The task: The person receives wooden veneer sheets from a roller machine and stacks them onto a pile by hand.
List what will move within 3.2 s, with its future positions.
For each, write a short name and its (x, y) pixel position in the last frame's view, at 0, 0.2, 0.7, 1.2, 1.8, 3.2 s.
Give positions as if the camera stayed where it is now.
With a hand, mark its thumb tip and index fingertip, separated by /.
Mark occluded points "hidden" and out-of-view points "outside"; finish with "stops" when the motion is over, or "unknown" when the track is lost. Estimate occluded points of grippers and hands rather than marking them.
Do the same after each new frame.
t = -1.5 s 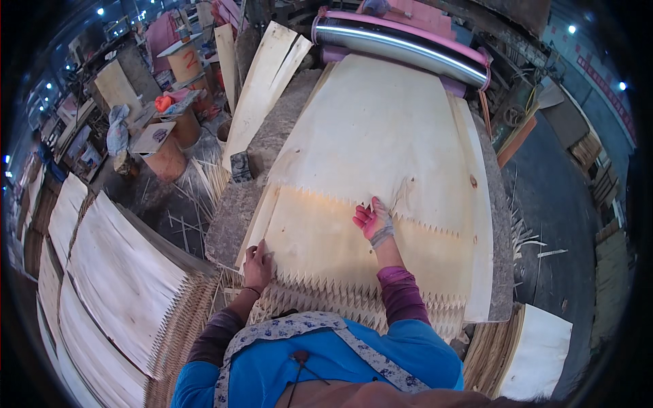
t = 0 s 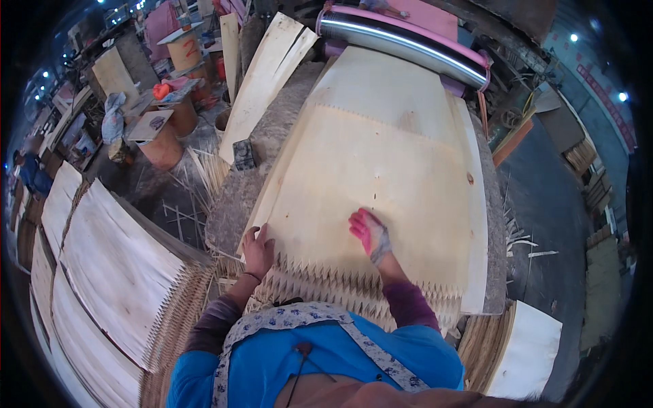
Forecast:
yellowish veneer sheet with small dark specks: (372, 189) (372, 184) (374, 176) (375, 136) (374, 96) hidden
veneer sheet with large brown knot: hidden hidden hidden (349, 240) (364, 195) (370, 127)
left hand: (269, 240)/(263, 224) (274, 237)/(269, 219) (272, 219)/(270, 203) (263, 232)/(261, 221) (273, 241)/(268, 227) (264, 241)/(259, 229)
right hand: (368, 214)/(361, 210) (357, 258)/(345, 258) (375, 274)/(353, 275) (381, 212)/(377, 221) (364, 206)/(356, 203) (377, 176)/(371, 178)

